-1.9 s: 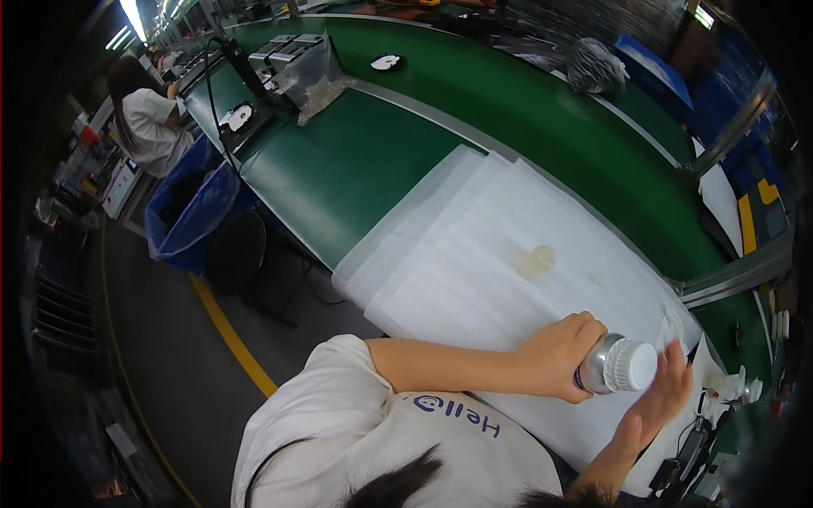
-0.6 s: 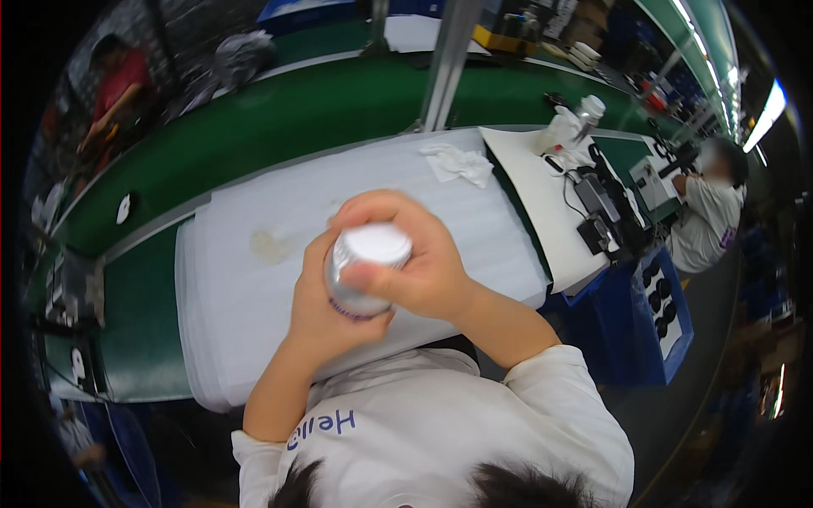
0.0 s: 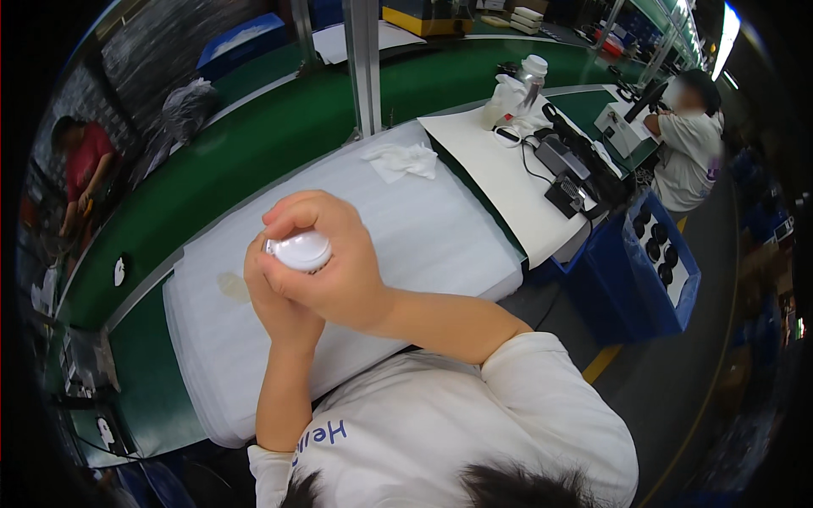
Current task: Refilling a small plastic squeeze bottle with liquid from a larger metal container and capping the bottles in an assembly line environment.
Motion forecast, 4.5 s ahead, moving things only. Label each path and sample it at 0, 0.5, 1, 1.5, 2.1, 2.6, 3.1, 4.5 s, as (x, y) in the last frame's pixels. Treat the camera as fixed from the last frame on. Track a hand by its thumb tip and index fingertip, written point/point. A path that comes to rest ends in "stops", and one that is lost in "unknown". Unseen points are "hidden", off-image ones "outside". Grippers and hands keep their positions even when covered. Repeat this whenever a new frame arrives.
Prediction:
silver metal bottle with blue label: (295, 260) (313, 266) (331, 282) (504, 152) (562, 89) (564, 93) (551, 77) (551, 77)
white ribbed screw cap: (301, 251) (313, 243) (339, 263) (550, 104) (581, 65) (575, 70) (558, 66) (558, 66)
small translucent squeeze bottle: (489, 114) (489, 114) (489, 114) (489, 114) (489, 114) (489, 114) (489, 114) (341, 257)
left hand: (333, 270)/(275, 231) (359, 295)/(296, 234) (363, 318)/(337, 244) (390, 306)/(357, 236) (339, 344)/(342, 341) (342, 347)/(343, 347) (354, 341)/(354, 338) (314, 288)/(295, 246)
right hand: (270, 269)/(278, 242) (292, 287)/(280, 248) (318, 303)/(311, 277) (516, 125)/(516, 91) (573, 62)/(582, 61) (565, 65)/(579, 66) (504, 116)/(491, 104) (295, 208)/(275, 181)

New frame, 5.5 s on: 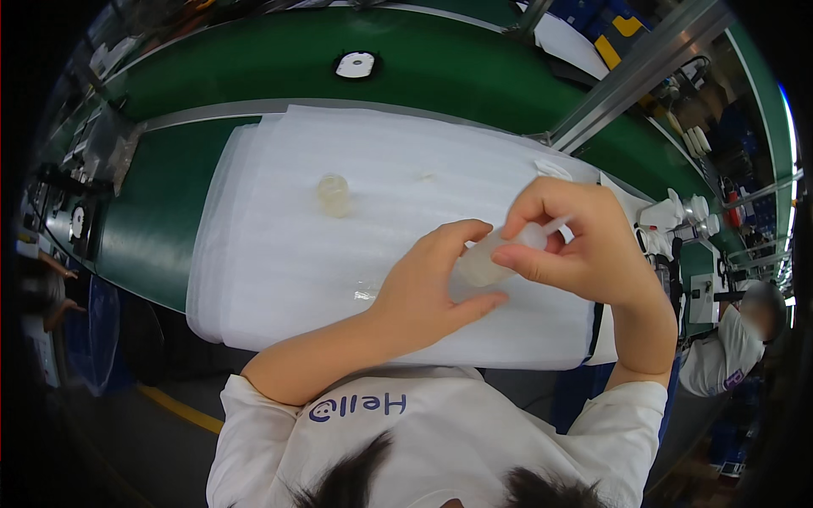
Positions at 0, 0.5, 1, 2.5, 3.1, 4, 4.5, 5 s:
small translucent squeeze bottle: (333, 194) (333, 194) (349, 199) (341, 218) (336, 232) (338, 240) (338, 237) (329, 235)
small translucent squeeze bottle: (493, 258) (646, 213) hidden (626, 207) stops
translucent pointed nozzle cap: (426, 177) (426, 177) hidden (419, 140) (366, 205) (374, 217) (378, 221) (365, 213)
translucent pointed nozzle cap: (536, 235) hidden hidden hidden (642, 198) stops
left hand: (499, 295)/(486, 234) (341, 218)/(312, 171) (373, 211)/(357, 180) (365, 238)/(355, 201) (363, 256)/(357, 216) (367, 269)/(373, 235) (370, 259)/(361, 220) (365, 258)/(365, 213)
right hand: (509, 265)/(520, 241) (633, 183)/(643, 186) (577, 154)/(581, 148) (416, 145)/(414, 145) (370, 199)/(353, 189) (368, 241)/(351, 207) (356, 244)/(355, 199) (349, 240)/(334, 206)

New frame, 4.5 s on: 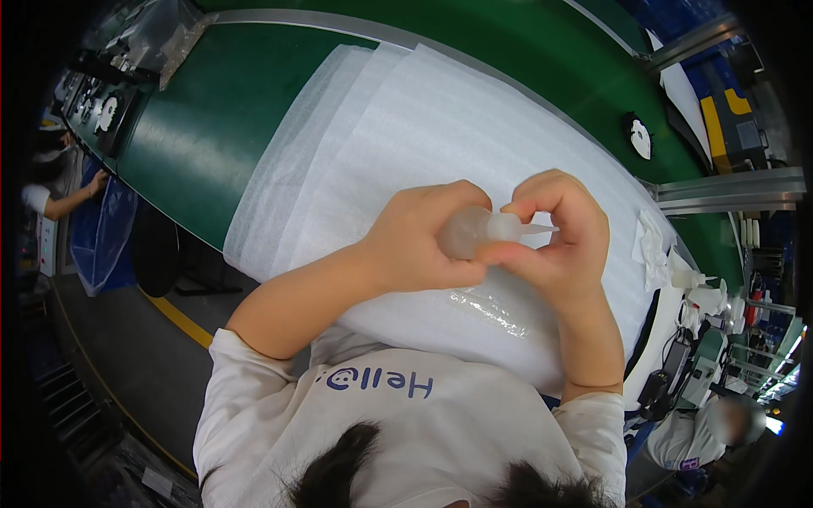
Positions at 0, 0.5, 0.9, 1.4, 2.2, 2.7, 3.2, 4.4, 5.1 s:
small translucent squeeze bottle: (465, 234) (458, 230) (461, 238) (463, 229) (467, 254) (463, 284) (467, 247) (321, 80) (299, 61)
translucent pointed nozzle cap: (509, 229) (498, 215) (498, 224) (497, 211) (493, 244) (496, 279) (500, 236) (319, 54) (288, 38)
left hand: (481, 263)/(485, 216) (480, 263)/(495, 211) (480, 269)/(496, 224) (475, 260)/(496, 210) (474, 298)/(496, 269) (449, 325)/(478, 309) (481, 282)/(498, 255) (345, 86)/(332, 74) (241, 42)/(209, 35)
right hand: (484, 251)/(505, 202) (478, 243)/(479, 200) (473, 252)/(479, 209) (475, 240)/(470, 205) (485, 266)/(475, 232) (501, 318)/(465, 279) (487, 255)/(472, 235) (671, 213)/(693, 160) (733, 329)/(732, 340)

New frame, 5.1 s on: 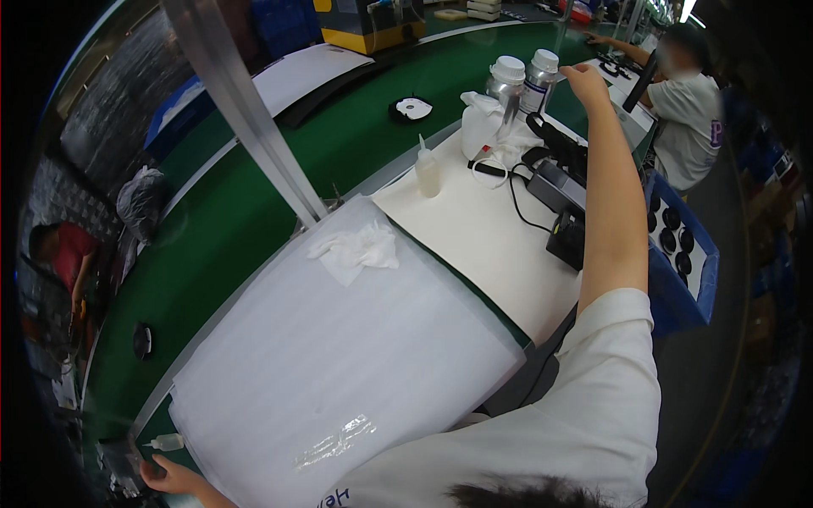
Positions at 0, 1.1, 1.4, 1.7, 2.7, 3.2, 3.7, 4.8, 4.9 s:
silver metal bottle with blue label: (537, 84) (547, 144) (336, 337) (282, 400) stops
white ribbed screw cap: (545, 61) (584, 67) (345, 288) (261, 387) stops
small translucent squeeze bottle: (428, 174) (334, 254) (249, 421) (271, 475) (295, 459) (290, 458) (277, 462) (300, 469) (321, 496)
translucent pointed nozzle cap: (423, 151) (313, 234) (221, 425) (254, 480) (263, 475) (263, 473) (248, 474) (264, 491) outside
left hand: (151, 452)/(140, 462) (372, 260)/(356, 238) (284, 430)/(264, 415) (287, 469)/(267, 465) (312, 461)/(290, 452) (303, 456)/(283, 452) (290, 453)/(269, 451) (317, 476)/(303, 461) outside/(341, 503)
right hand: (560, 65)/(578, 65) (574, 95)/(570, 54) (351, 321)/(341, 243) (302, 381)/(266, 340) (276, 472)/(296, 458) (269, 467)/(290, 456) (257, 468)/(274, 452) (276, 482)/(277, 466) outside/(298, 490)

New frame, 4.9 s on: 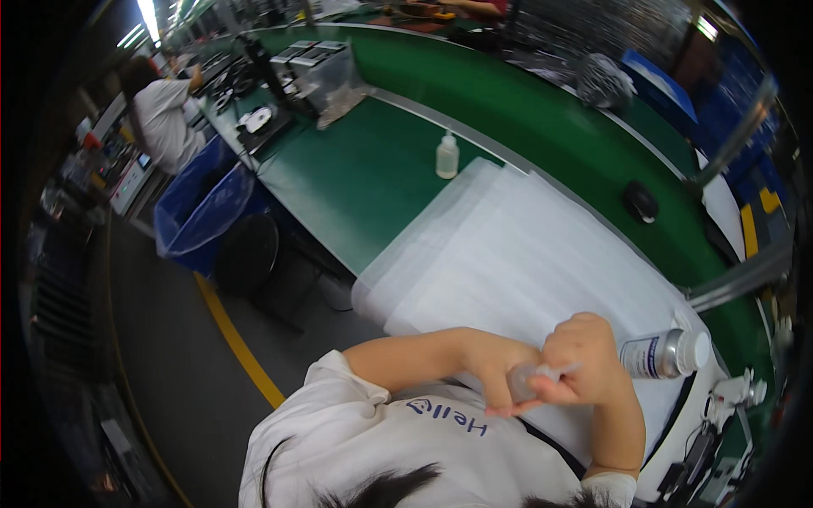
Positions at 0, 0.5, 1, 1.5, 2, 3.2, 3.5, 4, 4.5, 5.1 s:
silver metal bottle with blue label: (657, 356) (657, 356) (657, 356) (651, 350) (609, 362) (569, 378) (580, 354) (579, 362) (583, 357) (579, 363)
white ribbed screw cap: (694, 351) (694, 351) (694, 351) (693, 341) (653, 350) (606, 381) (624, 350) (631, 362) (689, 337) hidden
small translucent squeeze bottle: (525, 382) (537, 323) (525, 278) (528, 270) stops
translucent pointed nozzle cap: (553, 372) (592, 263) (593, 276) (594, 286) stops
left hand: (514, 417)/(524, 404) (535, 367)/(547, 343) (528, 297)/(538, 268) (517, 285)/(507, 214) (594, 417)/(621, 336) (561, 409)/(592, 337) (581, 398)/(606, 318) (571, 404)/(604, 325) (575, 402)/(601, 322) (574, 399)/(598, 327)
right hand: (529, 380)/(553, 368) (582, 271)/(572, 291) (576, 295)/(597, 296) (683, 327)/(702, 333) (640, 344)/(666, 332) (598, 403)/(604, 362) (630, 379)/(640, 333) (637, 391)/(635, 362) (674, 353)/(690, 332) (666, 323)/(654, 330)

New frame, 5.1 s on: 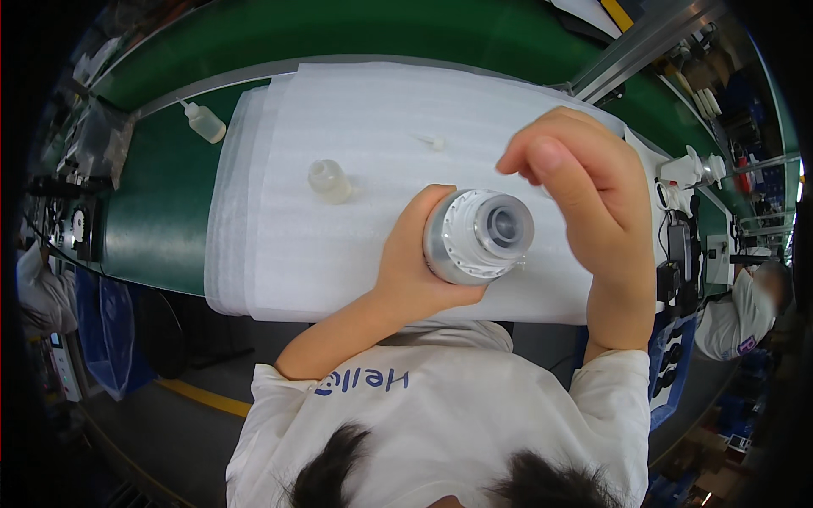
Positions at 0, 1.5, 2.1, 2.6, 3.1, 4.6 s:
silver metal bottle with blue label: (467, 237) (485, 273) (477, 256) (474, 254) (479, 256) (473, 249)
left hand: (487, 281)/(459, 190) (496, 298)/(482, 221) (496, 296)/(481, 212) (503, 286)/(482, 208) (497, 296)/(482, 217) (498, 281)/(477, 203)
right hand: (542, 149)/(530, 165) (489, 222)/(523, 244) (480, 183)/(512, 211) (466, 166)/(499, 202) (478, 189)/(504, 224) (465, 171)/(494, 207)

